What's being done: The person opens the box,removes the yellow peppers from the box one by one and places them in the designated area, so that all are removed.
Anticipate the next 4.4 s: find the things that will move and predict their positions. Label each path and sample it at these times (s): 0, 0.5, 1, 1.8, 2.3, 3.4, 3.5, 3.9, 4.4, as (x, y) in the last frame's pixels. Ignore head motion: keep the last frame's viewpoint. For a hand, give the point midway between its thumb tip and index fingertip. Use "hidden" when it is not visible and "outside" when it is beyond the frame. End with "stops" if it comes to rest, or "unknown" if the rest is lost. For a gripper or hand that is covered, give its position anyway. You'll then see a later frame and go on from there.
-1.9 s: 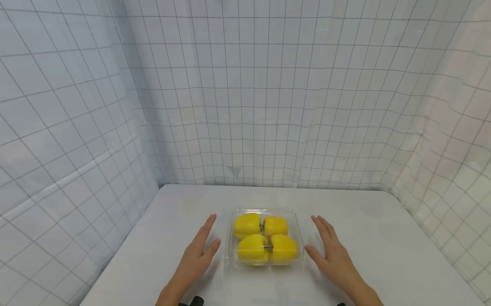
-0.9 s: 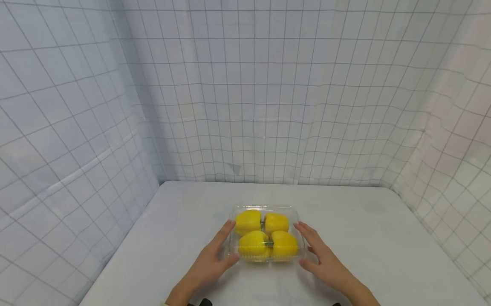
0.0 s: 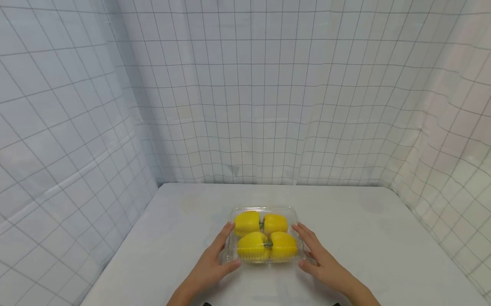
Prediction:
left hand: (231, 241) (226, 242) (225, 234) (231, 240) (232, 240) (230, 231) (230, 229) (226, 219) (222, 207)
right hand: (287, 241) (287, 242) (288, 242) (290, 241) (289, 240) (290, 229) (291, 227) (294, 216) (293, 207)

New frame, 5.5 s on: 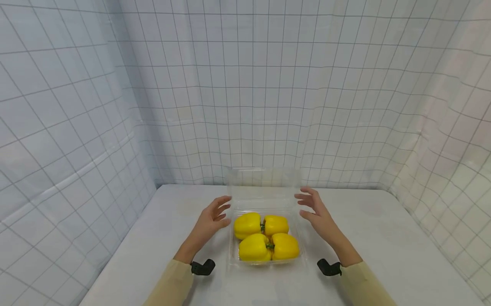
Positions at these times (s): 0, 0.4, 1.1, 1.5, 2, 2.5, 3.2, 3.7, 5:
left hand: (223, 208) (224, 210) (226, 212) (226, 213) (226, 212) (226, 212) (225, 214) (225, 215) (227, 221)
right hand: (291, 199) (288, 204) (287, 212) (286, 213) (286, 212) (286, 212) (286, 210) (275, 214) (259, 227)

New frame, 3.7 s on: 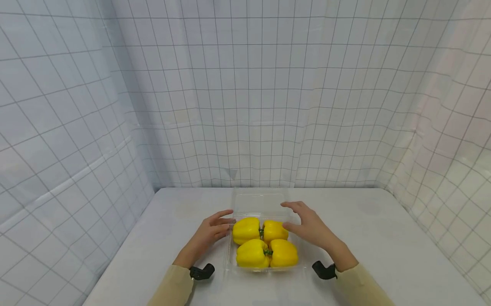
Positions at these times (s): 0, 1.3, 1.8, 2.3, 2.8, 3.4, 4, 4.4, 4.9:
yellow bell pepper: (275, 231) (275, 231) (276, 231) (276, 231) (276, 230) (277, 227) (277, 225) (278, 224) (280, 222)
right hand: (274, 214) (258, 228) (259, 230) (260, 230) (260, 229) (261, 226) (262, 223) (264, 220) (267, 218)

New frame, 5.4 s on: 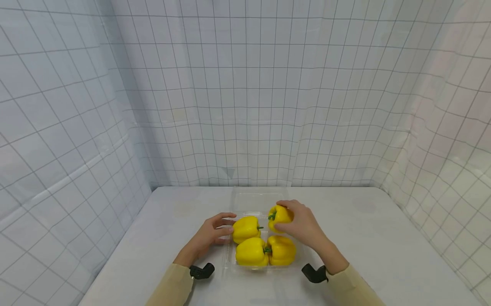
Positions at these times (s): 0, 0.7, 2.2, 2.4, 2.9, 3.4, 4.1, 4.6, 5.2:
yellow bell pepper: (281, 218) (288, 214) (308, 212) (308, 214) (309, 220) (310, 222) stops
right hand: (268, 214) (274, 208) (297, 205) (298, 208) (302, 212) (306, 217) (305, 218) (305, 217) (306, 214)

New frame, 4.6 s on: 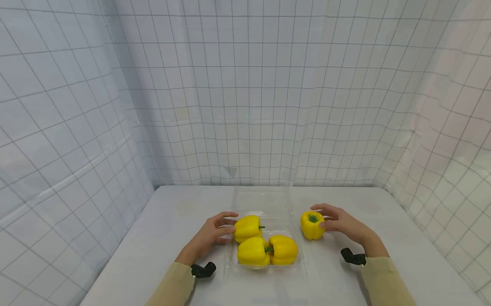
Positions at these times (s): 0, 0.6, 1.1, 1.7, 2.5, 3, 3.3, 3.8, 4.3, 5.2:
right hand: (307, 216) (308, 214) (310, 207) (305, 206) (287, 215) (275, 228) (269, 236) (267, 245) stops

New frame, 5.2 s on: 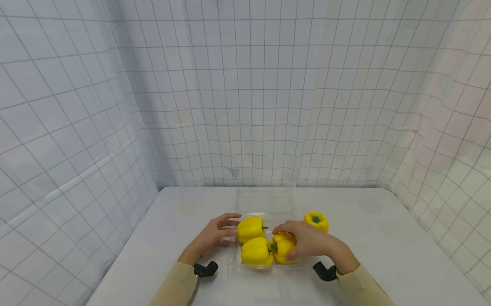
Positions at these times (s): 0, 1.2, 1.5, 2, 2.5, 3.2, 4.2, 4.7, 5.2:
yellow bell pepper: (286, 248) (290, 241) (291, 241) (292, 240) (295, 238) (305, 237) (322, 244) (323, 248) (324, 249)
left hand: (232, 222) (232, 222) (232, 222) (232, 222) (232, 223) (229, 223) (230, 237) stops
right hand: (271, 246) (275, 239) (275, 239) (277, 237) (281, 235) (294, 236) (314, 240) (314, 243) (316, 245)

